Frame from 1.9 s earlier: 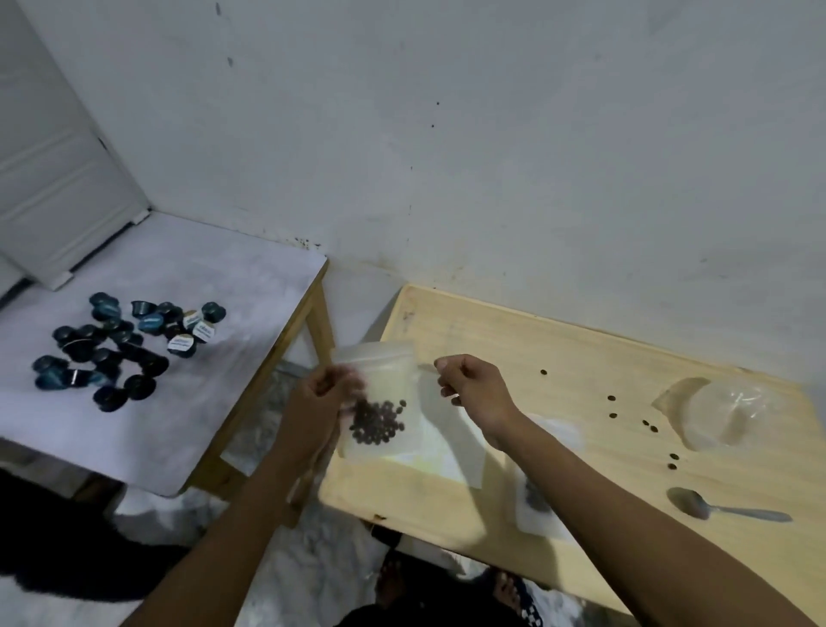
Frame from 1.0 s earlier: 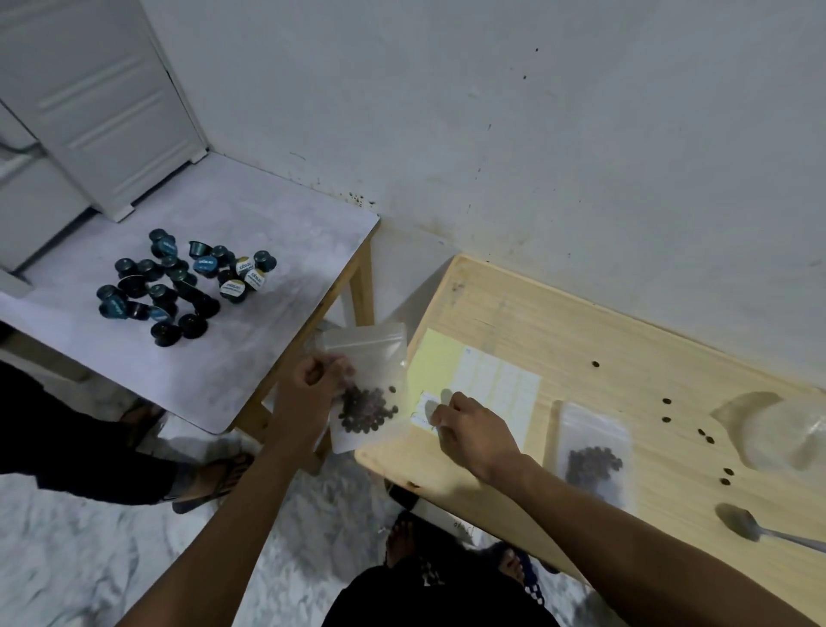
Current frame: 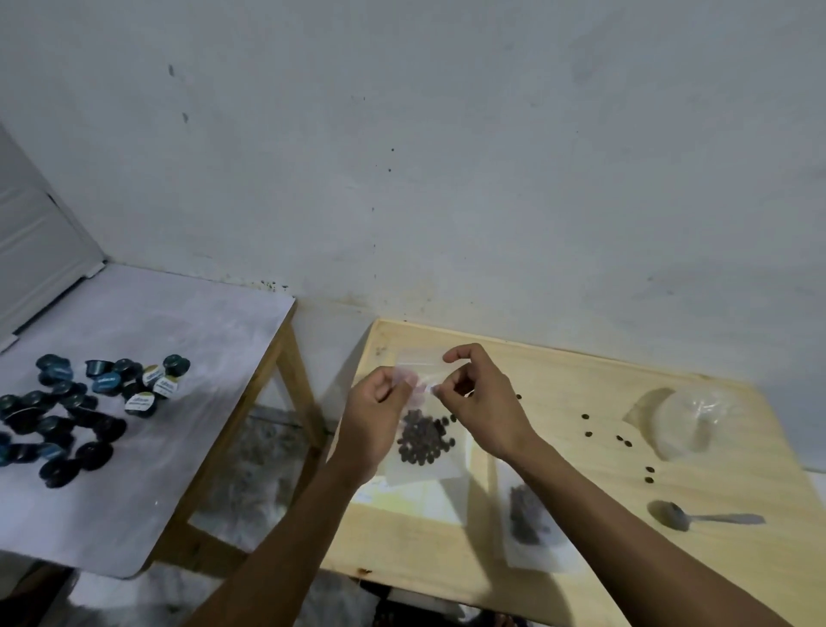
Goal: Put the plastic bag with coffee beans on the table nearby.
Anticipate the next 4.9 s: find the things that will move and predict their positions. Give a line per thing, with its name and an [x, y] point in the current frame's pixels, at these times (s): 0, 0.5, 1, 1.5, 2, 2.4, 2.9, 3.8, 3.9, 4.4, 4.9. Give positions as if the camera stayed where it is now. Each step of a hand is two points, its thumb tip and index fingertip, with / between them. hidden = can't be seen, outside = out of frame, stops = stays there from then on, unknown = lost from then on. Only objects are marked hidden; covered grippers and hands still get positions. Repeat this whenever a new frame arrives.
clear zip bag of coffee beans: [426, 420] [430, 426] [439, 423] [432, 405] [440, 383] [436, 359] stops
clear zip bag of coffee beans: [534, 511] [534, 511] [534, 511] [534, 511] [534, 511] [534, 511] [534, 511] [518, 491] [498, 482] [332, 459] [313, 479]
small white label sticker: [432, 389] [434, 391] [437, 391] [430, 369] [440, 361] [440, 343] stops
left hand: [412, 379]/[417, 384] [425, 383]/[430, 382] [434, 383]/[440, 371] [425, 355]/[401, 352] [431, 402]/[409, 366] [421, 371]/[404, 349] [469, 424]/[462, 412] [493, 451]/[492, 461] [470, 441]/[471, 452] [297, 435]/[300, 436] [273, 455]/[276, 455]
right hand: [436, 384]/[445, 361] [440, 386]/[455, 348] [438, 387]/[483, 323] [461, 412]/[474, 353] [467, 398]/[473, 373] [449, 385]/[458, 369] [535, 425]/[534, 406] [548, 459]/[545, 466] [526, 449]/[523, 458] [414, 480]/[430, 497] [397, 481]/[391, 488]

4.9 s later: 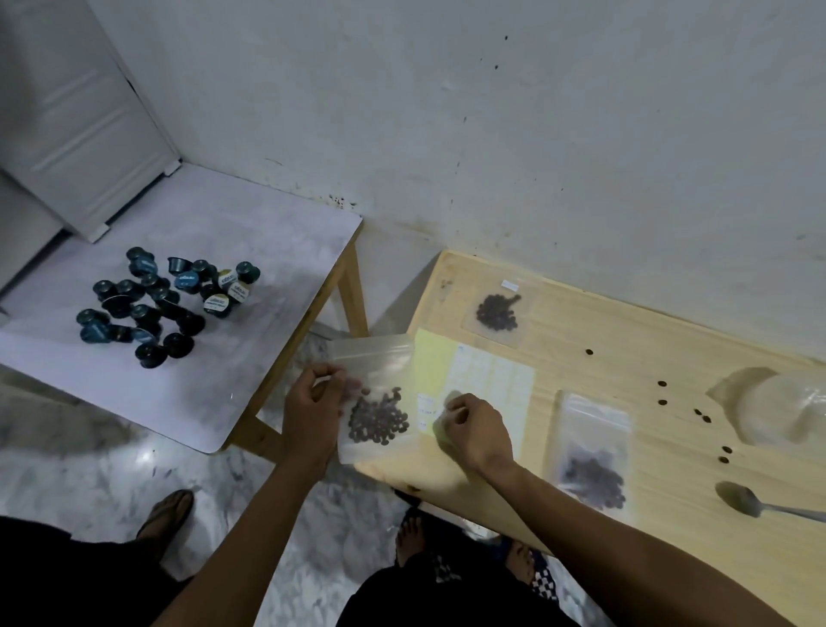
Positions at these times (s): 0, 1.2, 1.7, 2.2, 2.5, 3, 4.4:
clear zip bag of coffee beans: [376, 399] [480, 374] [532, 355] [527, 342] [530, 349] [512, 355] [507, 298]
small white label sticker: hidden [515, 343] [532, 323] [528, 312] [530, 316] [512, 318] [513, 278]
left hand: [339, 371]/[343, 372] [457, 331]/[462, 337] [505, 317]/[515, 312] [534, 315]/[535, 302] [533, 309]/[538, 302] [505, 311]/[493, 299] [486, 318]/[482, 296]
right hand: [454, 415]/[446, 420] [516, 343]/[522, 329] [547, 320]/[563, 314] [541, 307]/[598, 275] [548, 316]/[551, 318] [537, 387]/[552, 323] [534, 340]/[547, 314]

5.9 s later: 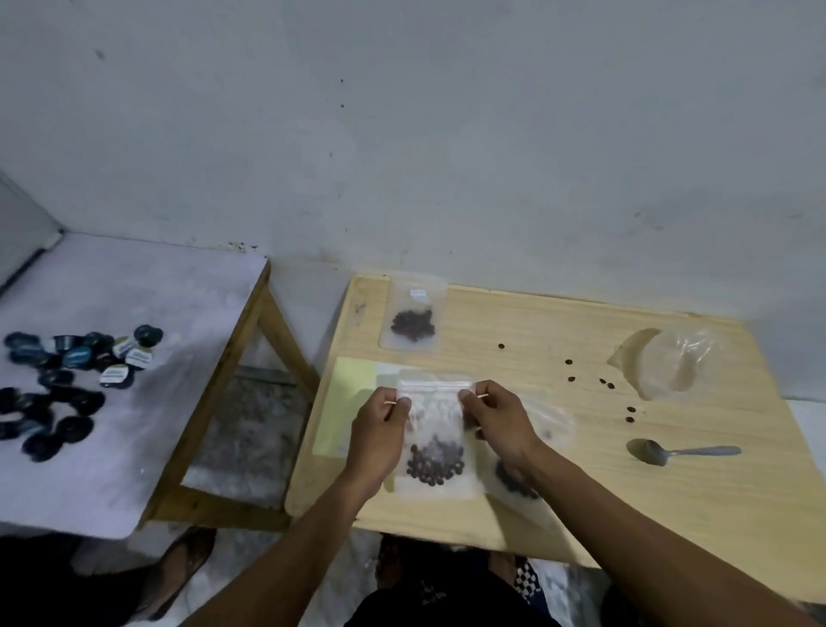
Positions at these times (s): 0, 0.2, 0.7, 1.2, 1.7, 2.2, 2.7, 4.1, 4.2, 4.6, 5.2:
clear zip bag of coffee beans: [435, 437] [368, 433] [274, 446] [285, 453] [336, 422] [386, 403] [391, 396] [414, 340] [415, 329] [416, 312] [416, 310]
small white label sticker: hidden hidden hidden hidden [393, 371] [383, 363] [386, 361] [417, 316] [418, 311] [419, 297] [422, 296]
left hand: [406, 398]/[407, 412] [331, 399]/[337, 405] [230, 418]/[239, 427] [244, 420]/[249, 429] [299, 390]/[305, 395] [356, 357]/[361, 362] [362, 356]/[368, 359] [396, 346]/[381, 318] [398, 335]/[384, 313] [401, 319]/[386, 301] [491, 411]/[487, 395]
right hand: [463, 390]/[467, 409] [413, 391]/[408, 409] [356, 426]/[338, 412] [349, 422]/[346, 421] [401, 373]/[386, 369] [391, 360]/[384, 360] [391, 358]/[393, 354] [429, 361]/[445, 322] [427, 352]/[438, 324] [431, 336]/[436, 326] [541, 397]/[546, 382]

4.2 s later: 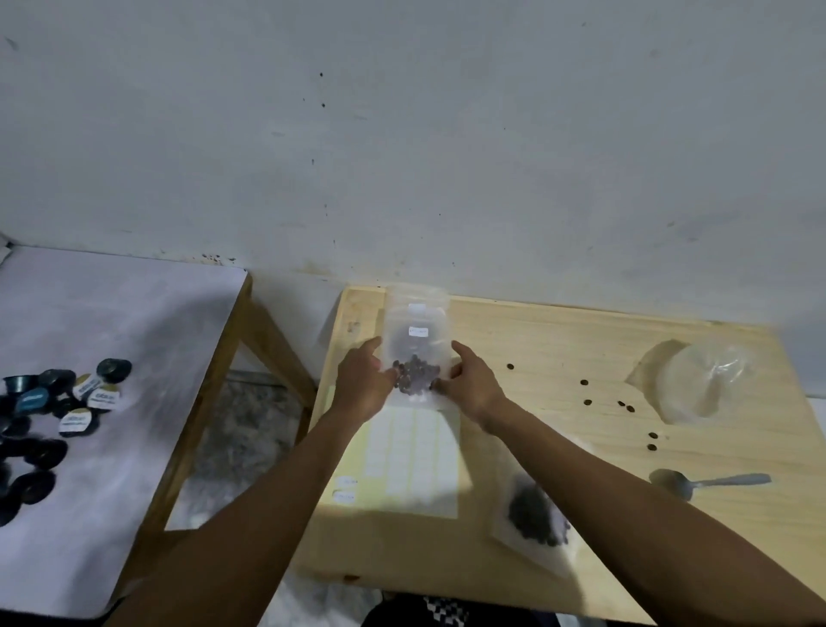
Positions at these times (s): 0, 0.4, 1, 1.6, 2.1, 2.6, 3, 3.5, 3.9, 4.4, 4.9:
clear zip bag of coffee beans: [416, 358] [416, 335] stops
clear zip bag of coffee beans: [541, 505] [541, 505] [541, 505] [554, 498] [462, 487] [273, 517] [228, 561] [275, 520] [361, 459] [394, 443] [372, 442]
small white label sticker: [418, 332] [419, 313] stops
small white label sticker: [347, 482] [347, 482] [347, 482] [347, 482] hidden hidden hidden [371, 439] [381, 398] [393, 392] [374, 400]
left hand: [397, 365]/[380, 337] [399, 342]/[382, 319] [503, 447]/[497, 427] [527, 457]/[529, 451] [440, 426]/[440, 437] [241, 472]/[253, 482] [194, 513]/[204, 522] [241, 476]/[251, 484] [327, 411]/[340, 412] [367, 396]/[375, 398] [336, 395]/[354, 403]
right hand: [430, 383]/[441, 348] [434, 361]/[439, 347] [557, 429]/[562, 410] [586, 480]/[603, 465] [497, 429]/[500, 439] [361, 448]/[354, 450] [343, 481]/[333, 474] [379, 437]/[370, 445] [383, 399]/[382, 393] [393, 390]/[397, 388] [374, 402]/[408, 409]

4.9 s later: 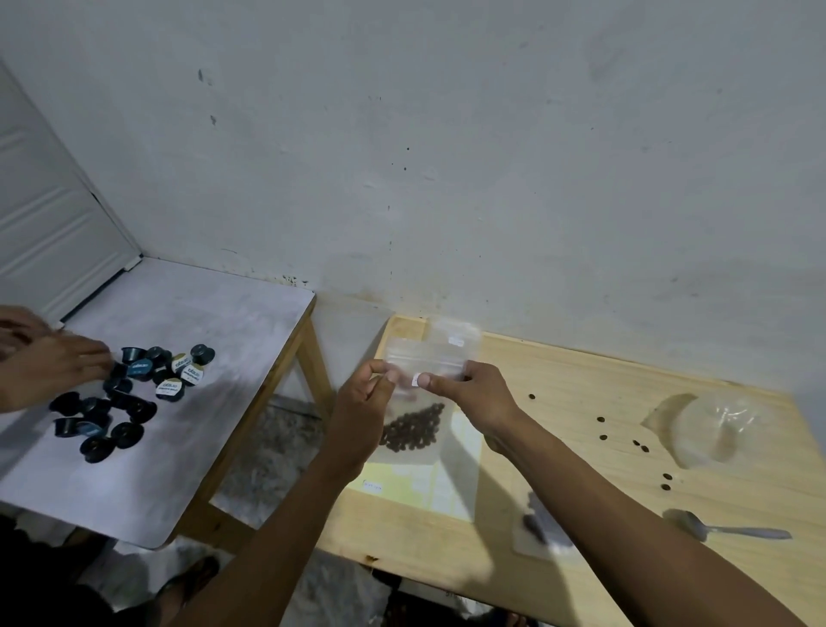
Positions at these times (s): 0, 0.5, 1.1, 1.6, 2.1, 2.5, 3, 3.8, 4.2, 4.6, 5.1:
clear zip bag of coffee beans: [416, 405] [427, 392] [455, 359] [474, 368] stops
clear zip bag of coffee beans: [546, 515] [546, 515] [546, 515] [546, 515] [546, 515] [546, 515] [541, 452] [370, 401] [291, 432] [288, 440] [377, 397]
small white label sticker: [418, 380] [424, 362] [460, 339] [457, 362] [457, 362] [457, 362] [457, 362] [457, 362] [457, 362] [457, 362] hidden
left hand: [390, 370]/[404, 376] [398, 362]/[408, 365] [439, 374]/[425, 351] [435, 367]/[421, 350] [494, 434]/[497, 427] [533, 458]/[523, 440] [521, 404]/[519, 418] [341, 381]/[350, 387] [268, 412]/[274, 418] [250, 410]/[268, 420] [349, 360]/[361, 373]
right hand: [419, 380]/[444, 393] [450, 413]/[450, 400] [473, 380]/[486, 355] [485, 384]/[488, 366] [579, 467]/[582, 448] [582, 477]/[592, 463] [573, 418]/[580, 437] [413, 381]/[416, 377] [365, 480]/[357, 470] [368, 471]/[370, 476] [414, 369]/[411, 362]

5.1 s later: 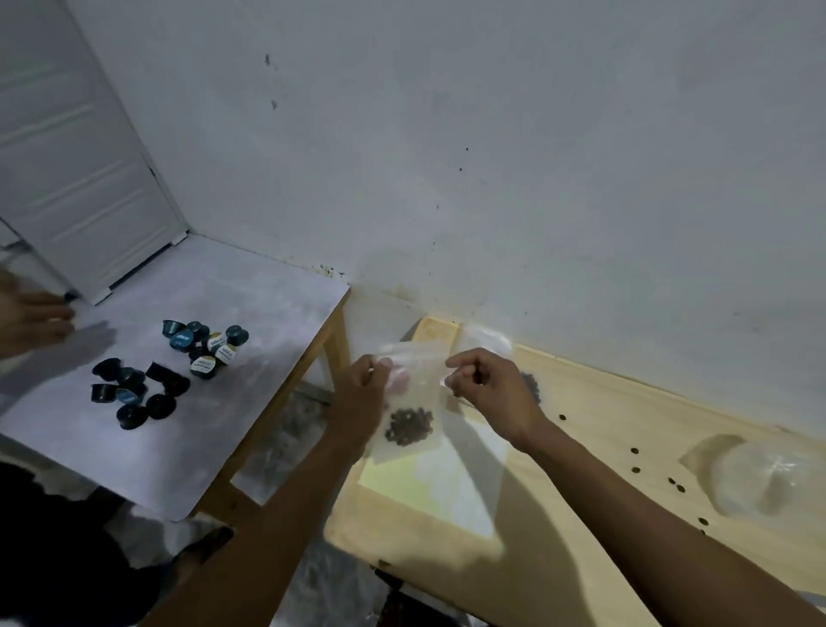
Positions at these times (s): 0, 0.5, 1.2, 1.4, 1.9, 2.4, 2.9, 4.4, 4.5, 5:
clear zip bag of coffee beans: [409, 402] [490, 394] [507, 391] [510, 397] [510, 418] [513, 412] [502, 389] [490, 367] [489, 368] [494, 362]
small white label sticker: hidden [492, 363] [510, 368] [513, 372] [513, 390] [508, 382] [497, 366] [498, 344] stops
left hand: [384, 360]/[394, 375] [470, 343]/[486, 353] [485, 344]/[502, 355] [485, 347]/[504, 359] [492, 430]/[481, 396] [492, 426]/[480, 406] [504, 404]/[484, 392] [468, 374]/[458, 346] [463, 376]/[455, 350] [474, 368]/[474, 343]
right hand: [449, 378]/[447, 371] [497, 360]/[493, 361] [512, 367]/[520, 364] [517, 373]/[522, 373] [534, 423]/[541, 407] [543, 417]/[539, 381] [525, 390]/[523, 370] [512, 384]/[507, 374] [506, 383]/[505, 376] [519, 392]/[523, 375]

